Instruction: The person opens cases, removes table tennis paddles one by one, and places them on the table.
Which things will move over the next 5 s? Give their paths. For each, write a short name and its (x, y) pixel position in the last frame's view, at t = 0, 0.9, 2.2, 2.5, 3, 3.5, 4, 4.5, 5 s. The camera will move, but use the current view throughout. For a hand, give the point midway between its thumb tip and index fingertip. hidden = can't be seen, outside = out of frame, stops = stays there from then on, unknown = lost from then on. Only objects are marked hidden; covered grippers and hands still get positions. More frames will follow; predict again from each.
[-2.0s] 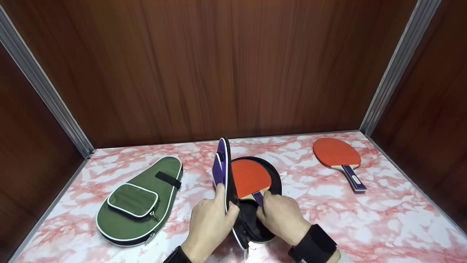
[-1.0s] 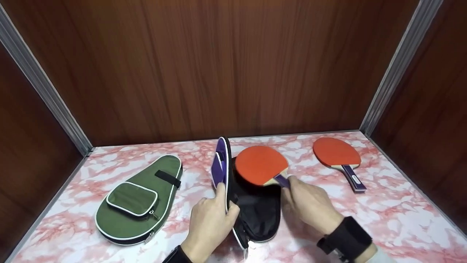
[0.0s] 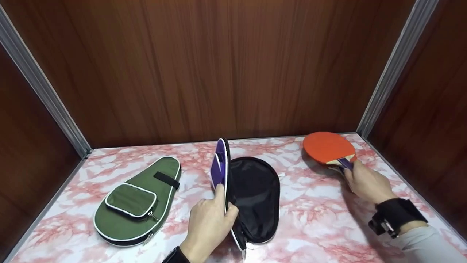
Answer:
red table tennis paddle: (332, 150) (337, 155) stops
purple paddle case: (236, 192) (236, 191) (240, 192) (246, 190) (250, 191) (252, 194) (252, 195) (252, 194) (249, 188)
left hand: (230, 196) (229, 197) (238, 191) (251, 189) (266, 188) (271, 193) (275, 200) (280, 225) (268, 212)
right hand: (352, 169) (359, 173) (352, 164) (339, 161) (307, 169) (297, 174) (290, 179) (286, 183) (288, 183)

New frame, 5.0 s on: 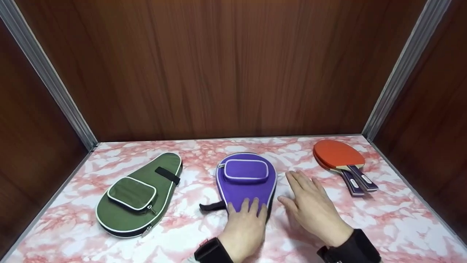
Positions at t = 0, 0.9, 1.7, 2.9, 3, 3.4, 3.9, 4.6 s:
purple paddle case: (247, 186) (221, 162) (224, 165) stops
green paddle case: (140, 195) (140, 195) (140, 195) (143, 194) (144, 194) (144, 195) (147, 195) (158, 191)
left hand: (266, 211) (238, 182) (197, 168) (162, 192) (163, 192) (160, 195) (163, 194) (175, 185)
right hand: (286, 183) (279, 190) (271, 193) (243, 228) (243, 226) (245, 223) (245, 222) (250, 218)

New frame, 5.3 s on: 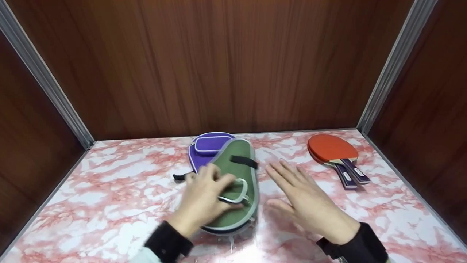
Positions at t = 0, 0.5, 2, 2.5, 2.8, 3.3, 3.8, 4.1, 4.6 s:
purple paddle case: (209, 155) (209, 155) (214, 157) (204, 153) (184, 153) (162, 155) (156, 156) (152, 157) (152, 157)
green paddle case: (229, 187) (267, 213) (260, 212) (260, 212) (260, 212) (260, 212) (260, 212) (255, 209) (259, 204)
left hand: (243, 191) (283, 216) (233, 176) (215, 174) (196, 173) (174, 174) unknown
right hand: (269, 181) (283, 171) (254, 212) (254, 212) (254, 212) (254, 211) (253, 211) (250, 210) (270, 201)

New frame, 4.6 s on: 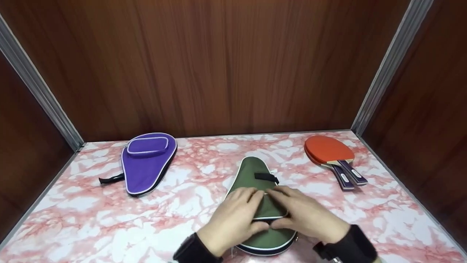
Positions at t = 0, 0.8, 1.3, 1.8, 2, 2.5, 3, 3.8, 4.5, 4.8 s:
green paddle case: (260, 207) (252, 188) (251, 184) (250, 183) (251, 183) (250, 183) (250, 183) (246, 187) (246, 201) (243, 210)
left hand: (268, 204) (268, 189) (266, 185) (265, 185) (265, 184) (265, 184) (265, 184) (263, 185) (263, 207) (265, 217)
right hand: (270, 204) (284, 196) (293, 202) (293, 203) (293, 205) (289, 209) (279, 223) (283, 217) (295, 204) (295, 201)

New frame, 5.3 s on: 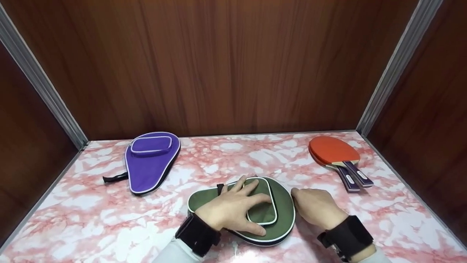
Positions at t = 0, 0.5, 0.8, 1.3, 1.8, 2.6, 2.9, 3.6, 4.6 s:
green paddle case: (247, 209) (246, 209) (246, 209) (245, 205) (242, 199) (241, 198) (246, 198) (259, 207) (260, 206)
left hand: (271, 213) (271, 213) (271, 213) (270, 208) (267, 198) (267, 195) (266, 199) (271, 217) (271, 213)
right hand: (299, 200) (300, 203) (302, 206) (302, 212) (293, 219) (286, 219) (291, 213) (310, 201) unknown

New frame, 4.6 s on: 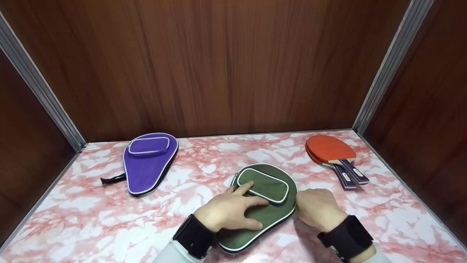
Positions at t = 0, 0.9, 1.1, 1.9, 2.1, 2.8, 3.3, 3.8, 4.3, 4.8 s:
green paddle case: (258, 205) (256, 202) (256, 202) (254, 197) (254, 196) (253, 187) stops
left hand: (268, 211) (268, 208) (268, 208) (268, 200) (267, 199) (273, 204) (273, 204) (273, 204) (274, 205) (272, 200)

